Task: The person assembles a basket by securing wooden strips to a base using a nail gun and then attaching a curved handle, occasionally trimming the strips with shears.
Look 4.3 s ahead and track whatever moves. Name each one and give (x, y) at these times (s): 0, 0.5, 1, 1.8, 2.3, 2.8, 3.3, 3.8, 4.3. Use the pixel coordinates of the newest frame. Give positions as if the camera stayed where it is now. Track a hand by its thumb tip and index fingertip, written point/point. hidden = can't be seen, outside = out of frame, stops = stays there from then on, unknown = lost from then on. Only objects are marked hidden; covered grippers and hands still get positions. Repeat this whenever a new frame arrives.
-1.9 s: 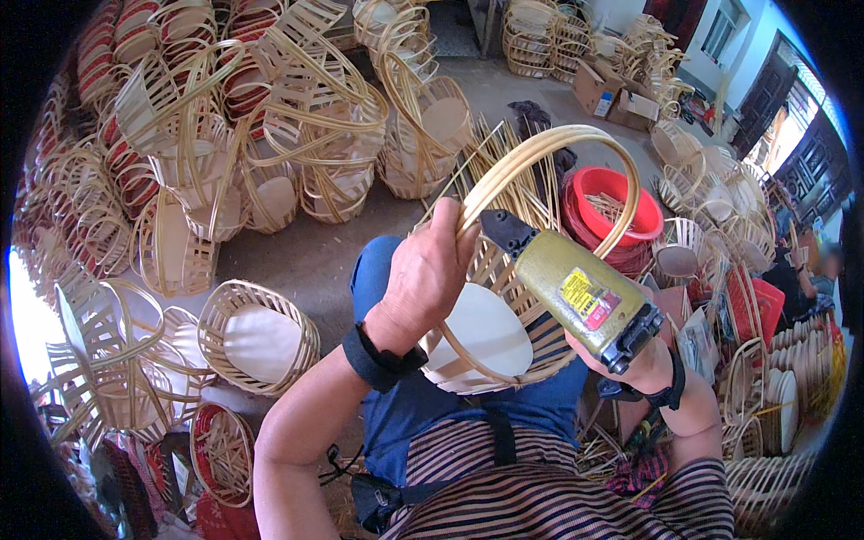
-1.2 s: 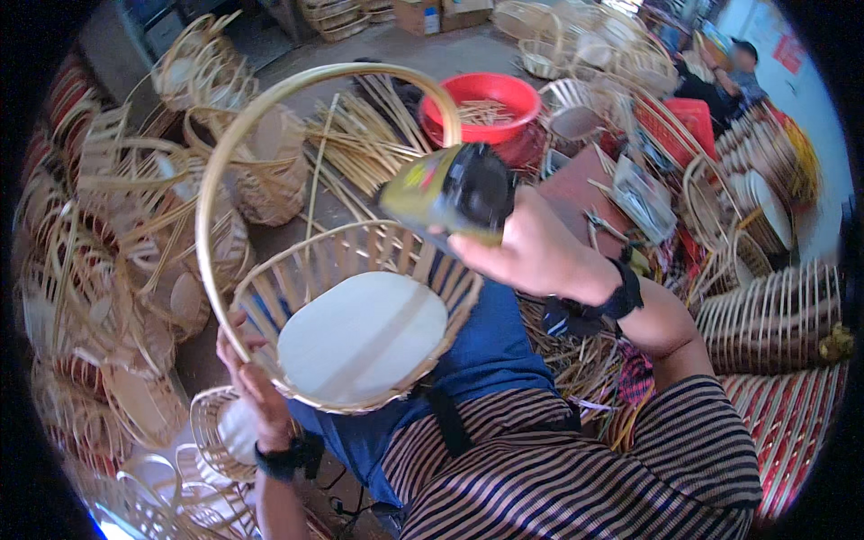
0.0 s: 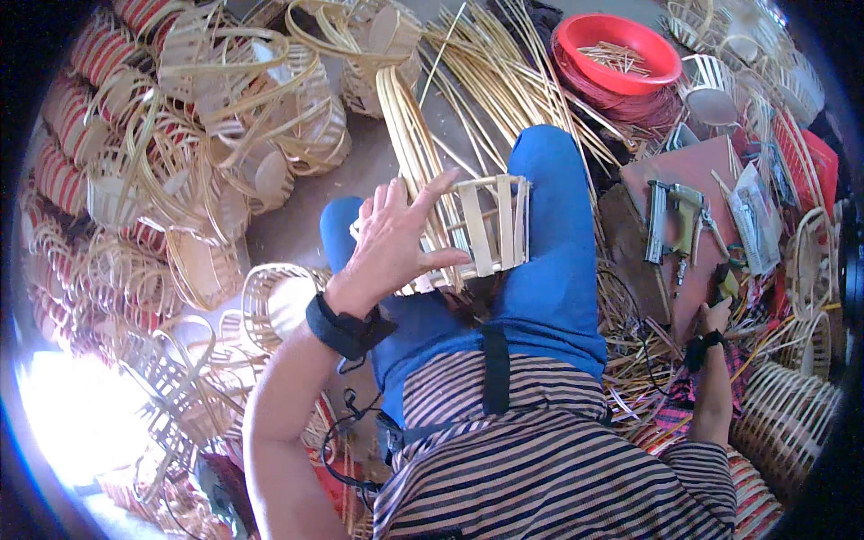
bamboo basket with multi-strip handle: (456, 232) (472, 218) (479, 220) (459, 245) (469, 229) (407, 207) (401, 209) (394, 195) (436, 195)
green nail gun with black magazine: (722, 286) (696, 264) (528, 295) (485, 234) (537, 222) (711, 279) (701, 289) stops
white-handled shears: (710, 229) (710, 229) (710, 229) (710, 229) (710, 229) (710, 229) (700, 217) (692, 135) (426, 235)
left hand: (471, 247)/(460, 160) (490, 222)/(471, 150) (499, 223)/(477, 152) (485, 219)/(416, 136) (484, 213)/(412, 131) (346, 163)/(311, 117) (350, 175)/(319, 126) (352, 141)/(329, 99) (452, 108)/(407, 67)
right hand: (714, 295)/(721, 295) (703, 265)/(698, 258) (570, 324)/(561, 298) (562, 259)/(551, 227) (609, 240)/(601, 216) (685, 288)/(713, 274) (673, 237)/(707, 225) (644, 174)/(651, 156) (574, 260)/(571, 227)

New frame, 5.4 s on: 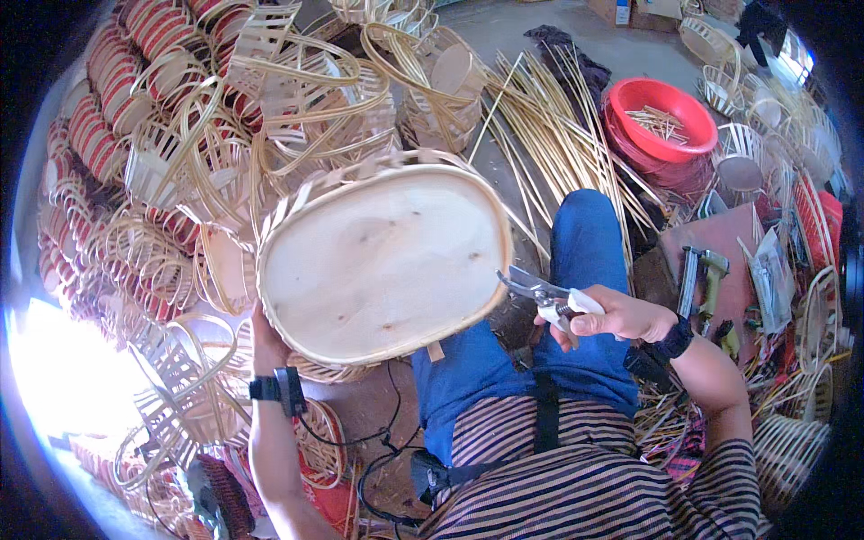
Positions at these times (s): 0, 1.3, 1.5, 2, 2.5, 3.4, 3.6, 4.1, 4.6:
bamboo basket with multi-strip handle: (381, 256) (371, 268) (367, 265) (424, 139) (509, 142) (440, 29) (444, 28) (454, 62) (454, 62)
white-handled shears: (547, 297) (578, 270) (660, 236) (703, 276) (732, 307) stops
left hand: (271, 284)/(286, 270) (258, 313)/(257, 298) (242, 299)/(259, 284) (338, 185)/(321, 162) (531, 234)/(531, 201) (524, 215)/(520, 201) (533, 220)/(530, 207) (497, 219)/(499, 210) (473, 216)/(475, 208)
right hand: (581, 314)/(552, 312) (581, 300)/(594, 272) (652, 258)/(666, 247) (714, 256)/(722, 263) (543, 194)/(512, 214) (455, 57)/(477, 22) (449, 66)/(461, 34) (621, 211)/(625, 227) (596, 269)/(594, 253)

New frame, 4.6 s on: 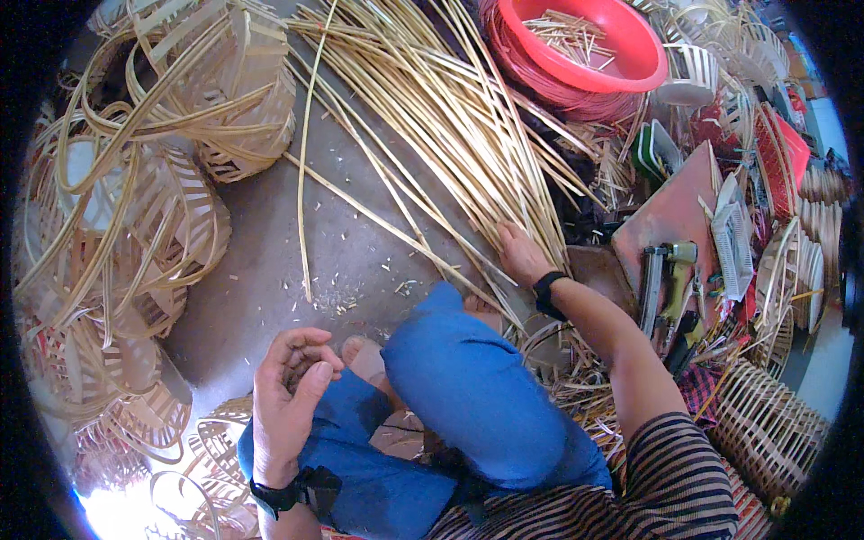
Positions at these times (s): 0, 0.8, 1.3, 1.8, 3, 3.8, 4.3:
long bamboo strip: hidden hidden hidden (493, 177) (324, 327) (304, 283) outside
oval slatted bamboo basket: (227, 445) (227, 445) (227, 445) (227, 445) (227, 445) (227, 445) (273, 427)
left hand: (337, 355)/(334, 326) (373, 365)/(369, 334) (389, 335)/(387, 308) (352, 301)/(353, 284) (254, 389)/(236, 384) (350, 327)/(320, 311) (331, 401)/(314, 399)
right hand: (513, 240)/(506, 219) (520, 272)/(527, 264) (511, 280)/(512, 260) (567, 242)/(569, 238) (554, 176)/(580, 162) (581, 227)/(569, 219) (660, 205)/(652, 219)

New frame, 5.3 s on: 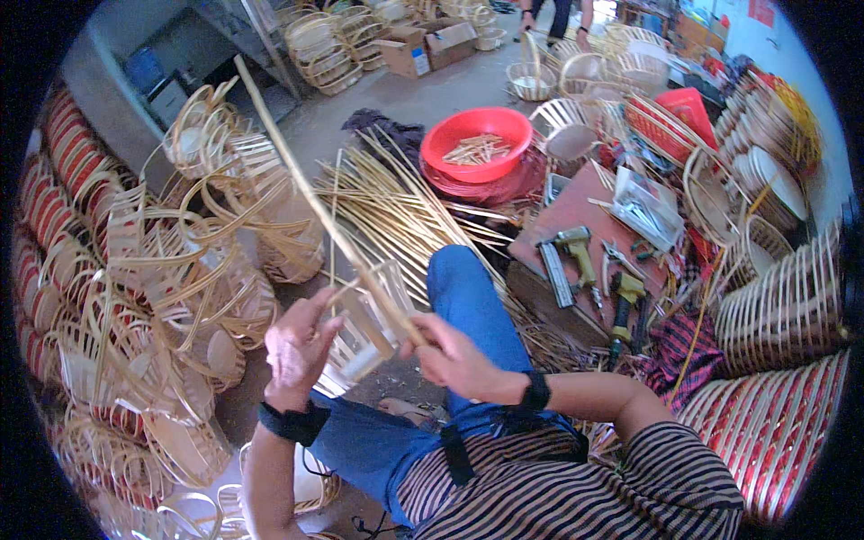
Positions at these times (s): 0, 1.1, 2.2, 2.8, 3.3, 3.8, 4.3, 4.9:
green nail gun with black magazine: (626, 300) (630, 289) (483, 374) (470, 374) (447, 327) (427, 331) (486, 309) (650, 272)
long bamboo strip: (321, 209) (286, 267) (336, 280) (339, 272) (330, 270) (335, 266) (314, 279) (223, 277)
oval slatted bamboo basket: (358, 331) (373, 343) (376, 355) (373, 355) (375, 362) (375, 376) (381, 362) (355, 369)
left hand: (349, 307)/(339, 280) (384, 348)/(342, 283) (410, 332)/(356, 263) (414, 327)/(360, 259) (406, 332)/(324, 276) (414, 338)/(353, 283) (398, 345)/(332, 289) (198, 219)/(214, 230)
right hand: (426, 339)/(413, 313) (623, 291)/(641, 288) (515, 389)/(503, 371) (503, 387)/(487, 369) (488, 341)/(470, 315) (469, 337)/(446, 317) (506, 319)/(489, 301) (640, 282)/(656, 264)

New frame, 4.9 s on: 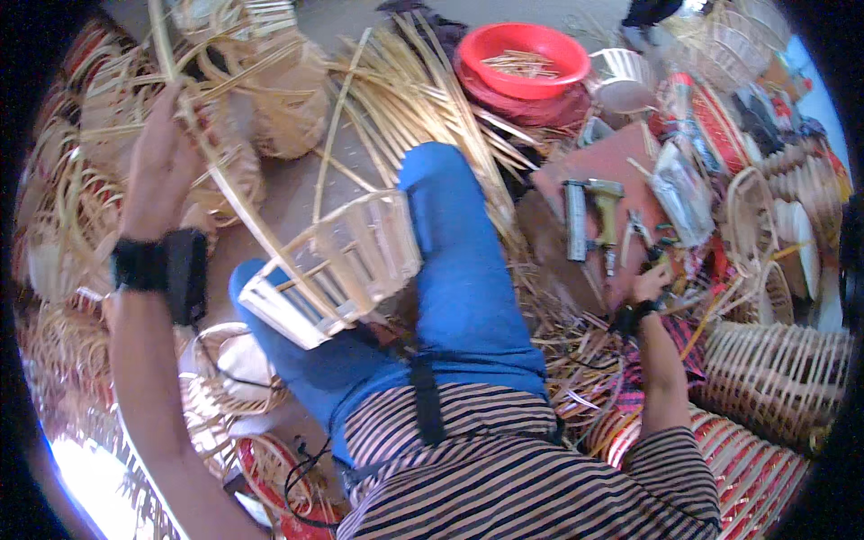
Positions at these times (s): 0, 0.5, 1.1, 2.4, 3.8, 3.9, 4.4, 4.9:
green nail gun with black magazine: (659, 254) (651, 271) stops
long bamboo strip: (200, 142) (60, 222) (90, 303) (264, 136) (425, 28) (411, 26) (410, 28) (278, 138)
oval slatted bamboo basket: (335, 267) (320, 243) (341, 276) (342, 276) (389, 245) (389, 243) (389, 253) (364, 242)
left hand: (182, 72)/(200, 85) (73, 209)/(115, 225) (153, 306)/(194, 310) (180, 252)/(202, 279) (417, 30)/(412, 14) (417, 22)/(412, 4) (424, 24)/outside (492, 173)/(478, 164)
right hand: (645, 259)/(667, 249) (444, 278)/(424, 240) (314, 161)/(279, 117) (269, 152)/(309, 85) (590, 55)/(603, 71) (565, 67)/(565, 84) (531, 104)/(515, 135) (496, 130)/(471, 124)

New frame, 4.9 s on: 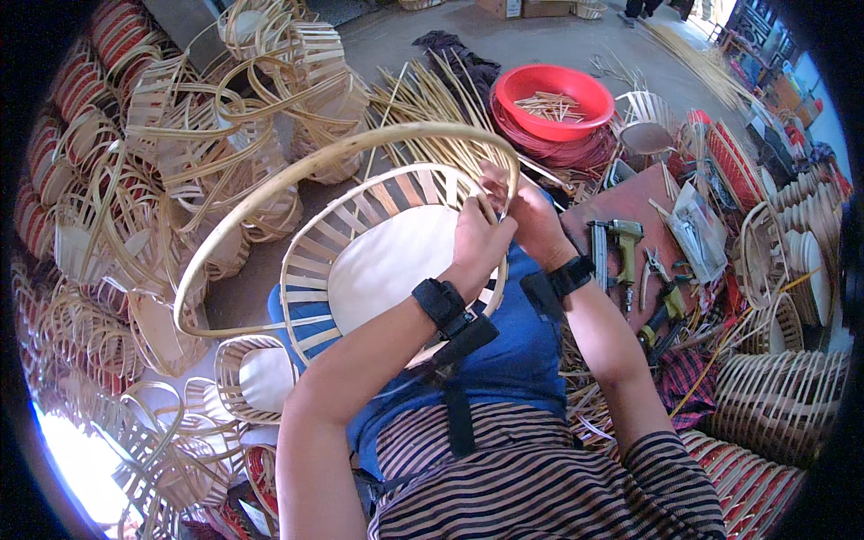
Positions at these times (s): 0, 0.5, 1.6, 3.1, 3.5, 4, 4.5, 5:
green nail gun with black magazine: (667, 310) (667, 310) (667, 310) (510, 346) (505, 337) (530, 337) (530, 265) (476, 258)
long bamboo strip: (317, 162) (296, 101) (345, 167) (364, 149) (374, 154) (345, 166) (304, 153) (320, 141)
oval slatted bamboo basket: (391, 267) (402, 259) (405, 279) (416, 281) (418, 280) (404, 286) (396, 278) (400, 292)
left hand: (515, 209)/(502, 200) (464, 213)/(472, 213) (402, 295)/(393, 204) (434, 278)/(425, 186) (438, 275)/(431, 181) (415, 287)/(350, 177) (414, 267)/(327, 195) (421, 267)/(365, 198)
right hand: (520, 169)/(497, 162) (511, 232)/(474, 244) (568, 294)/(568, 285) (518, 375)/(511, 352) (516, 365)/(507, 344) (528, 365)/(519, 336) (531, 292)/(515, 256) (496, 285)/(473, 249)

